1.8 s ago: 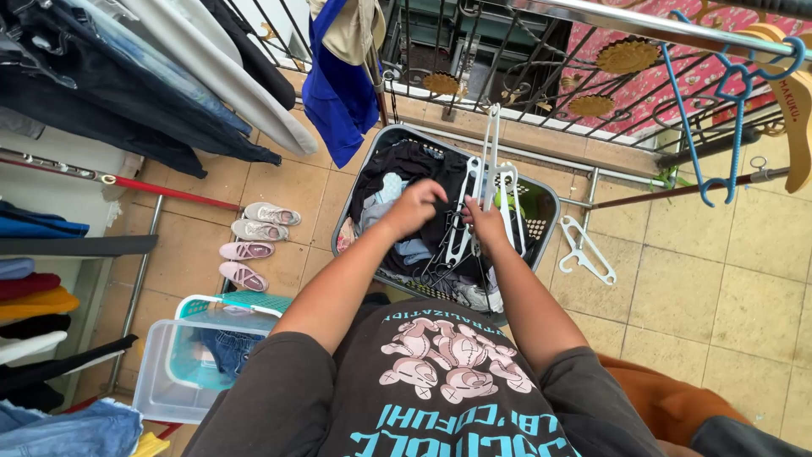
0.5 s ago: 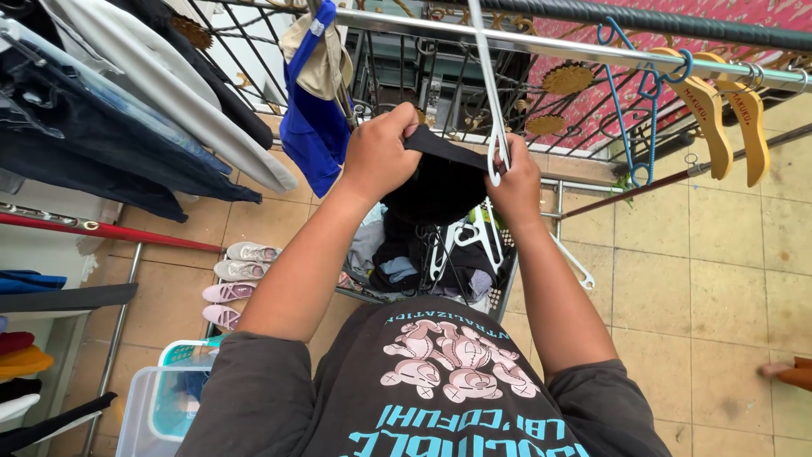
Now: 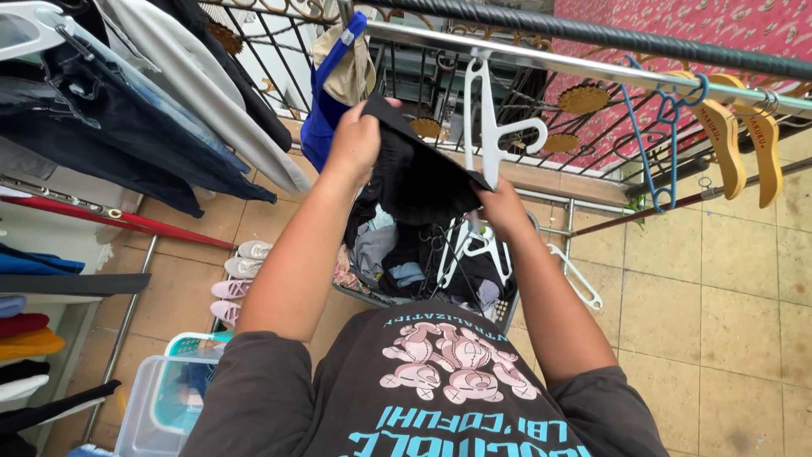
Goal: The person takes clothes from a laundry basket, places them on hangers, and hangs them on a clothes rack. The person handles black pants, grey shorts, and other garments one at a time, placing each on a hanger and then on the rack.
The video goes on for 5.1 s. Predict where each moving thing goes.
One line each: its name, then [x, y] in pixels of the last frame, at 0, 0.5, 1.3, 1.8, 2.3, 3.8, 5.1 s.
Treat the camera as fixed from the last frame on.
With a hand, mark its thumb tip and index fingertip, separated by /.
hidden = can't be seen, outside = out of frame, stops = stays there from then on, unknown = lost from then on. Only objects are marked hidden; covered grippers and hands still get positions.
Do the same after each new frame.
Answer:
black drawstring pants: [419, 175] [446, 181] [475, 175] [442, 188] [445, 167] [415, 187] [444, 206]
white plastic hanger: [486, 127] [484, 91] [577, 94] [500, 143] [485, 183] [528, 112] [562, 143]
left hand: [381, 116]/[398, 106] [443, 155]/[447, 96] [421, 181]/[421, 171] [423, 146]/[426, 139] [411, 137]/[414, 129] [399, 162]/[394, 145] [431, 153]/[448, 122]
right hand: [466, 182]/[466, 180] [438, 179]/[446, 164] [504, 188]/[511, 172] [454, 219]/[464, 201] [425, 237]/[462, 221] [469, 162]/[479, 147] [534, 195]/[520, 189]

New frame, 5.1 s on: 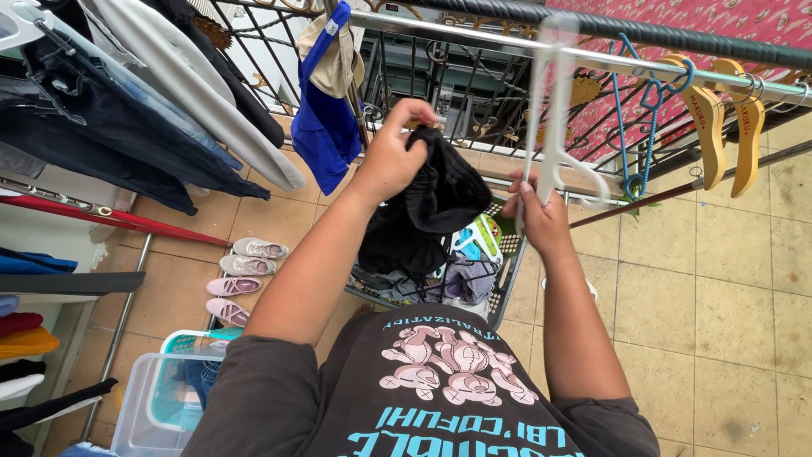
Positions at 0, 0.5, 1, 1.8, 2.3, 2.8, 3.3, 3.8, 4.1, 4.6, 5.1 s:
black drawstring pants: [431, 197] [432, 196] [402, 195] [418, 200] [454, 221] [477, 213] [448, 187] [438, 188] stops
white plastic hanger: [552, 133] [571, 191] [450, 207] [462, 168] [500, 91] [505, 109] [515, 145] [477, 146] [466, 152] [482, 147] [480, 143]
left hand: [419, 144]/[435, 112] [417, 129]/[430, 104] [378, 115]/[385, 88] [352, 128]/[338, 140] [450, 175]/[464, 140] [467, 179]/[479, 167] [371, 111]/[394, 101] [394, 99]/[409, 106] [381, 88]/[388, 97] [420, 144]/[430, 101] [421, 135]/[399, 132]
right hand: [525, 186]/[510, 180] [479, 190]/[475, 171] [491, 219]/[476, 213] [507, 193]/[505, 186] [532, 133]/[531, 154] [540, 154]/[539, 170] [564, 172]/[572, 177] [514, 163]/[529, 165] [499, 165]/[517, 173] [513, 161]/[517, 160] [549, 138]/[546, 115]

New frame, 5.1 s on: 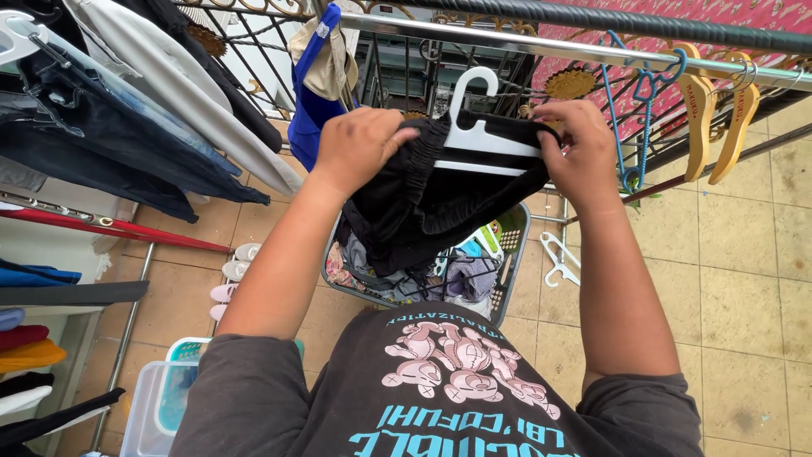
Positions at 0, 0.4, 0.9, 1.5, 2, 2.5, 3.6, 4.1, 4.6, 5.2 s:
black drawstring pants: [431, 190] [442, 184] [436, 190] [426, 203] [428, 210] [430, 215] [432, 193] [432, 202] [438, 205] [445, 101]
white plastic hanger: [472, 140] [478, 136] [480, 136] [452, 152] [458, 154] [473, 171] [486, 130] [468, 130] [478, 135] [534, 44]
left hand: [414, 135]/[391, 132] [420, 142]/[395, 144] [421, 148]/[408, 142] [350, 109]/[352, 127] [399, 157]/[411, 148] [431, 179]/[420, 168] [409, 131]/[407, 88] [418, 150]/[433, 129] [425, 151]/[452, 113] [467, 226]/[442, 170]
right hand: [541, 132]/[536, 109] [568, 122]/[571, 101] [533, 125]/[532, 106] [520, 160]/[527, 150] [536, 150]/[531, 145] [514, 147]/[521, 119] [514, 139]/[518, 132] [488, 142]/[486, 129] [465, 150]/[483, 132] [491, 49]/[538, 52]

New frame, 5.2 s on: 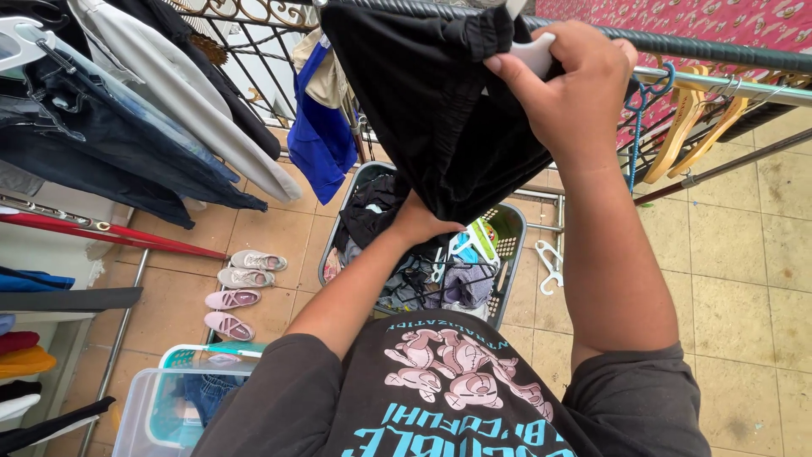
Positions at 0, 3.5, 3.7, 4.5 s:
black drawstring pants: [444, 108] outside outside outside
white plastic hanger: [530, 53] hidden hidden outside
left hand: [465, 231]/[439, 176] [573, 283]/[553, 263] [583, 259]/[554, 249] [550, 238]/[523, 232]

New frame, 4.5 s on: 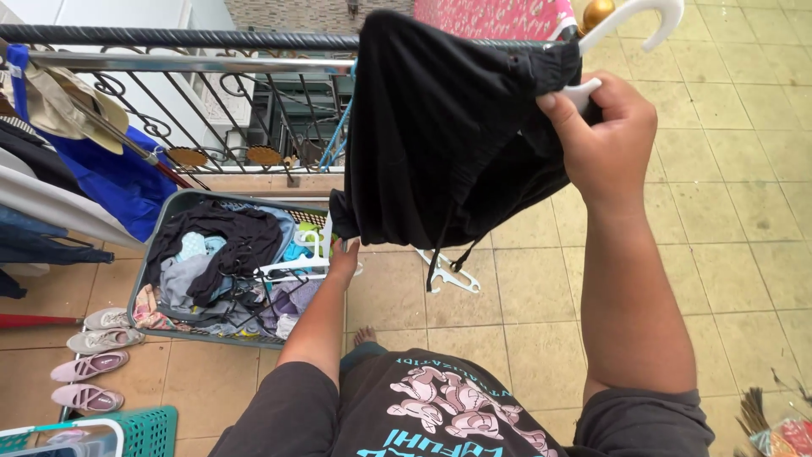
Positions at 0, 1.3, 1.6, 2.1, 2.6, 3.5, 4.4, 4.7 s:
black drawstring pants: [444, 140] [444, 227] [441, 231] [451, 217] [451, 203] [467, 153] [476, 150] [473, 151]
white plastic hanger: [586, 83] [509, 185] [498, 190] [487, 176] [465, 161] [486, 116] [496, 92] [498, 98]
left hand: [356, 239]/[340, 238] [330, 178]/[331, 175] [339, 168]/[340, 166] [435, 194]/[431, 173] [462, 194]/[456, 202] [485, 166]/[484, 168] [514, 142]/[508, 140] [509, 150]/[500, 142]
right hand: [542, 89]/[569, 117] [478, 170]/[491, 167] [479, 182]/[491, 177] [482, 175]/[490, 164] [486, 149]/[489, 118] [511, 112]/[511, 95] [512, 117]/[518, 96] [512, 124]/[516, 106]

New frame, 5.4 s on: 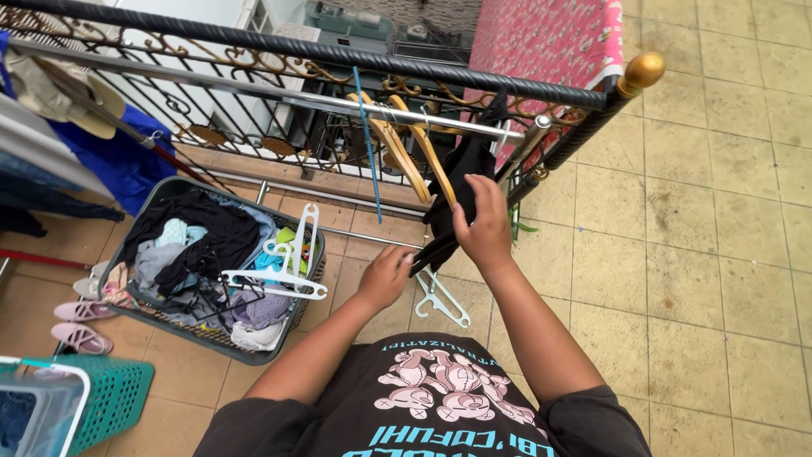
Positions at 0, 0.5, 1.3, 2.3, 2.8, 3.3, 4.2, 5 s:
white plastic hanger: [275, 279] [275, 279] [235, 279] [206, 270] [153, 254] stops
dark charcoal garment: [216, 235] [216, 235] [216, 235] [218, 226] [210, 231] [207, 235] [133, 230] [94, 206]
left hand: [409, 258]/[414, 250] [308, 291]/[316, 289] [213, 310]/[217, 303] [195, 265]/[201, 261] [162, 273]/[178, 269] [137, 299]/[145, 305] [113, 203]/[109, 171] [1, 137]/[20, 134]
right hand: [457, 203]/[469, 175] [424, 200]/[428, 167] [294, 306]/[292, 282] [247, 252]/[258, 244] [239, 237]/[255, 239] [252, 231]/[266, 226] [137, 181]/[129, 172] [138, 176]/[133, 160]

